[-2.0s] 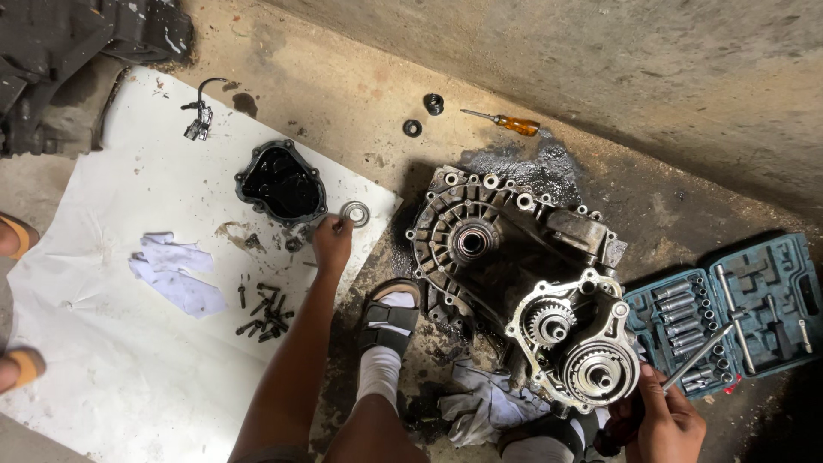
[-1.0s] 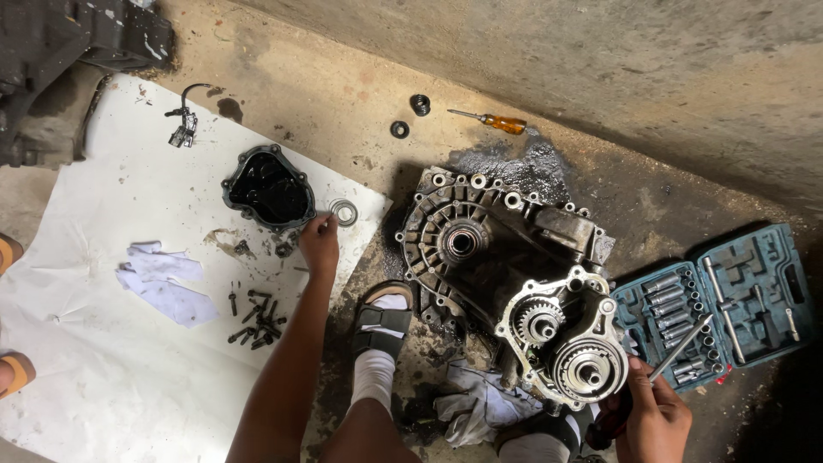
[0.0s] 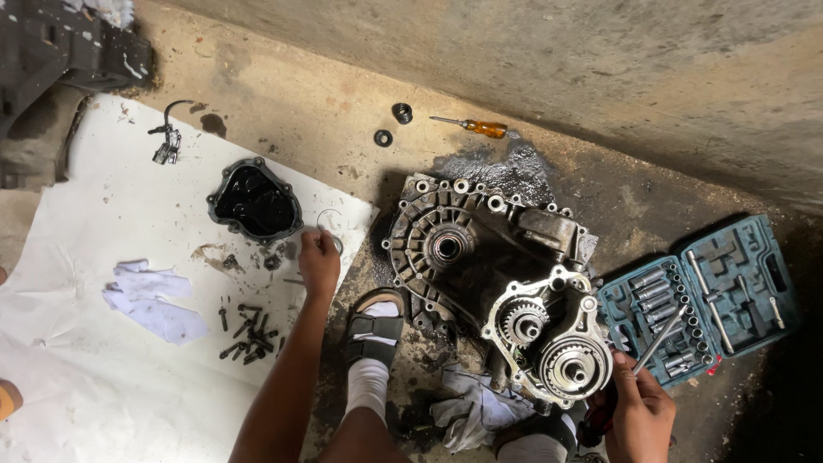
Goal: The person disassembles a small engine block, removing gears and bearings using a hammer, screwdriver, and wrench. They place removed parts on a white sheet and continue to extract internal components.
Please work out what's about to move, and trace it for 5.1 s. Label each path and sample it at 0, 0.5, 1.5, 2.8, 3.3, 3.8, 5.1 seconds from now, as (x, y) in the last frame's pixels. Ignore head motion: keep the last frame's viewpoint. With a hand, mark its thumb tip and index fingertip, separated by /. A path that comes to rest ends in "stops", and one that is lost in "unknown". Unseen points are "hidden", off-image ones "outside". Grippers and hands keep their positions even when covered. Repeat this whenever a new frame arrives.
long screwdriver with red and black handle: (637, 369) (638, 373) (634, 426) (570, 354) (592, 359) (586, 362) (581, 362)
left hand: (330, 228)/(324, 233) (335, 221)/(332, 208) (496, 326)/(482, 300) (503, 305)/(496, 298) (500, 307)/(498, 299) (512, 311)/(501, 305) (512, 316)/(495, 302)
right hand: (623, 359)/(608, 355) (622, 363)/(607, 356) (612, 413)/(609, 406) (548, 333)/(542, 338) (570, 342)/(558, 347) (564, 338)/(559, 334) (562, 343)/(569, 336)

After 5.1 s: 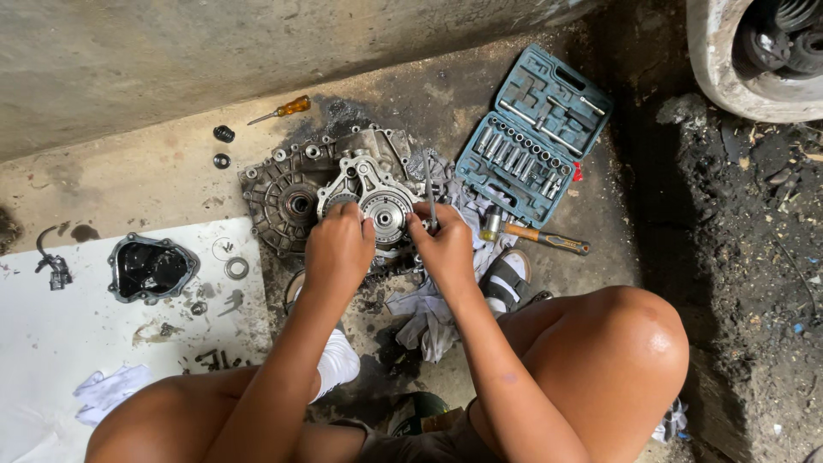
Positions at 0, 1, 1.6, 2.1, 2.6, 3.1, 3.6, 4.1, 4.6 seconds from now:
long screwdriver with red and black handle: (433, 221) (425, 219) (432, 273) (429, 264) (420, 269) (415, 271) (440, 269) (438, 265) (446, 247)
left hand: (369, 222)/(354, 221) (373, 215)/(358, 223) (362, 219)/(347, 205) (362, 220)/(347, 199) (366, 222)/(349, 201) (384, 244)/(388, 199) stops
right hand: (409, 216)/(417, 210) (405, 218)/(417, 227) (432, 282)/(433, 281) (430, 276)/(428, 278) (423, 290)/(420, 269) (420, 296)/(421, 260) (448, 294)/(438, 266) (453, 291)/(439, 260) (457, 260)/(446, 238)

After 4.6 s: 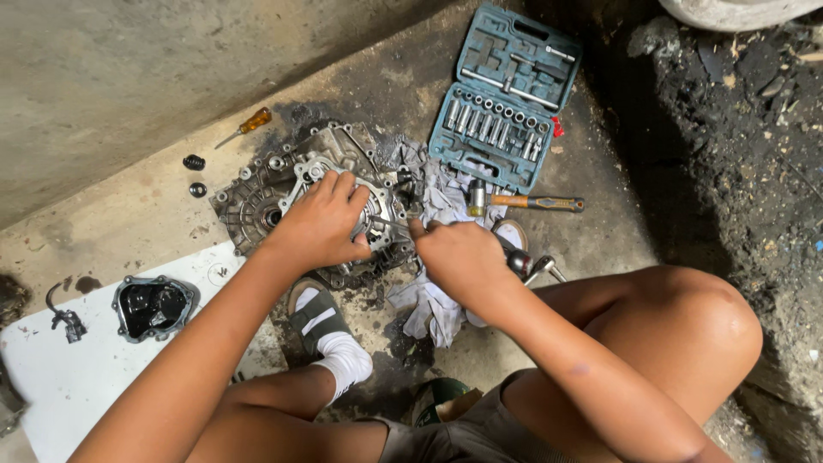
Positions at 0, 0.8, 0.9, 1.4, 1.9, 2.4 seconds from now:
long screwdriver with red and black handle: (422, 233) (419, 242) (418, 243) (378, 205) (372, 199) (377, 195)
left hand: (359, 240)/(357, 195) (353, 242)/(353, 192) (353, 242)/(351, 195) (349, 223)/(348, 198) (350, 222)/(335, 234) (360, 213)/(351, 221)
right hand: (435, 244)/(421, 223) (423, 254)/(407, 232) (416, 250)/(409, 236) (365, 215)/(381, 215) (369, 215)/(387, 208) (369, 209)/(387, 204)

